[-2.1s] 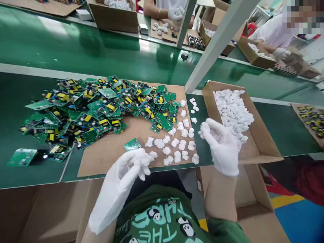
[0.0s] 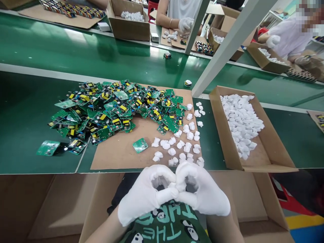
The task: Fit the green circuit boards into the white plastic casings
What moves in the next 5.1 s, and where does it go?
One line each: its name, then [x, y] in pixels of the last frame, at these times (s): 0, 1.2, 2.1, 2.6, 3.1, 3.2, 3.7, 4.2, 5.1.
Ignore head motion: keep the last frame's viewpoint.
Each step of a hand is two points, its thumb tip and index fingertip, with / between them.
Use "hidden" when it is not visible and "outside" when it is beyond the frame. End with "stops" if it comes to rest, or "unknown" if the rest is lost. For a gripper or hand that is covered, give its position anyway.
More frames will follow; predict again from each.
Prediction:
green circuit board: [140, 145] [141, 145] [150, 177] [163, 179] [158, 193] [160, 196] [161, 200] [162, 205] [156, 199]
white plastic casing: [175, 184] [207, 166] [163, 171] [160, 179] [157, 188] [156, 190] [156, 198] [154, 200] [159, 200]
left hand: [181, 192]/[176, 188] [145, 147]/[148, 138] [146, 183]/[145, 170] [158, 192]/[158, 181] [157, 176]/[168, 182] [162, 181]/[168, 184] [158, 188]/[176, 181] unknown
right hand: [174, 195]/[181, 189] [216, 168]/[212, 165] [167, 173]/[167, 161] [158, 183]/[159, 163] [156, 196]/[153, 197] [160, 204]/[158, 188] [163, 218]/[155, 198] [166, 220]/[153, 187] [167, 224]/[161, 203]

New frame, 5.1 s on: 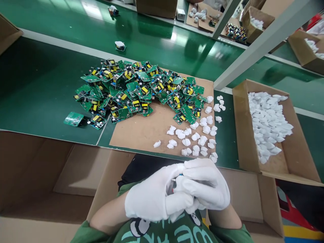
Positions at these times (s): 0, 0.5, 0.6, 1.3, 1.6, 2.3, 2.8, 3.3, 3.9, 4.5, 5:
green circuit board: [177, 182] hidden hidden hidden [172, 134] [164, 130] [186, 86] [196, 66] stops
white plastic casing: [181, 184] [185, 191] [184, 190] [178, 144] [176, 127] [172, 120] [190, 80] [198, 62] stops
green circuit board: hidden hidden hidden hidden hidden hidden hidden hidden [135, 115] [173, 145] [169, 147]
white plastic casing: hidden hidden hidden hidden hidden hidden hidden hidden [185, 133] [191, 150] [196, 138]
left hand: [203, 204]/[194, 207] [195, 176]/[199, 205] [193, 175]/[199, 201] [189, 186]/[195, 182] [182, 150]/[180, 119] [145, 104]/[173, 103] [134, 115]/[135, 100] [134, 114]/[133, 109] [139, 116]/[131, 114] [169, 138]/[178, 139] [169, 147]/[172, 135]

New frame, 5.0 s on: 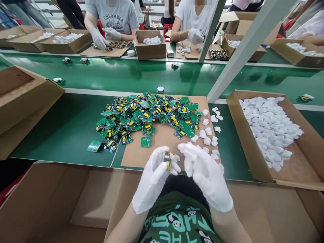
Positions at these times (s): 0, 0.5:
green circuit board: [168, 161] [170, 168]
white plastic casing: [186, 150] [179, 168]
left hand: [167, 161]/[169, 150] [174, 179]/[168, 159]
right hand: [188, 168]/[181, 159] [180, 171]/[176, 164]

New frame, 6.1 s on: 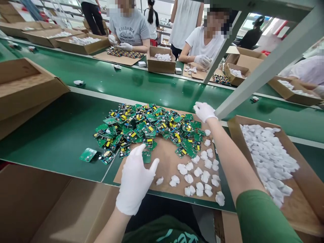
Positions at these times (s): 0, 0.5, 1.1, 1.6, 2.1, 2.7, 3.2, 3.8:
green circuit board: [196, 108] [84, 69] stops
white plastic casing: [197, 106] [106, 86] stops
green circuit board: [147, 157] [142, 160] [159, 178] [177, 192] [175, 194] [183, 221] [178, 218] hidden
white plastic casing: hidden hidden [192, 176] [189, 196] [182, 195] [181, 217] [177, 218] [180, 223]
left hand: [153, 158]/[145, 145] [146, 159]/[138, 147] [159, 181]/[156, 164] [170, 185]/[177, 175] [170, 177]/[178, 175] [181, 200]/[192, 199] [184, 209]/[191, 200] [190, 217]/[193, 228]
right hand: [194, 103]/[194, 106] [184, 170]/[180, 166] [191, 181]/[186, 168] [191, 194]/[190, 192] [185, 200]/[183, 189] [185, 233]/[187, 214] outside/[177, 217] [183, 229]/[179, 205]

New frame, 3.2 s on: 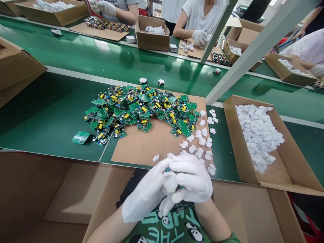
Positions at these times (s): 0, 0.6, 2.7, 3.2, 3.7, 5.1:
green circuit board: [171, 181] hidden hidden hidden hidden [178, 86]
white plastic casing: [171, 182] [169, 185] hidden hidden hidden [179, 83]
left hand: [177, 174]/[185, 169] [183, 179]/[185, 188] unknown
right hand: [171, 201]/[171, 181] [176, 190]/[172, 171] unknown

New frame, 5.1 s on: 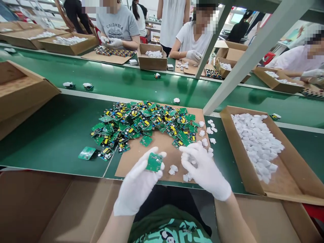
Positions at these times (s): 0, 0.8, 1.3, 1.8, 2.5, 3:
green circuit board: [154, 162] [170, 172] [172, 175] [171, 182] [170, 184] [175, 191]
white plastic casing: [185, 151] [189, 167] [182, 175] [177, 179] hidden hidden
left hand: [149, 157]/[156, 149] [178, 168]/[176, 159] [166, 162]/[176, 157] [166, 160]/[186, 169] [180, 178]/[185, 193] [185, 185]/[183, 200]
right hand: [185, 158]/[179, 149] [197, 162]/[191, 162] [184, 180]/[178, 176] [184, 181]/[175, 187] [180, 200]/[175, 180] [175, 207]/[174, 186]

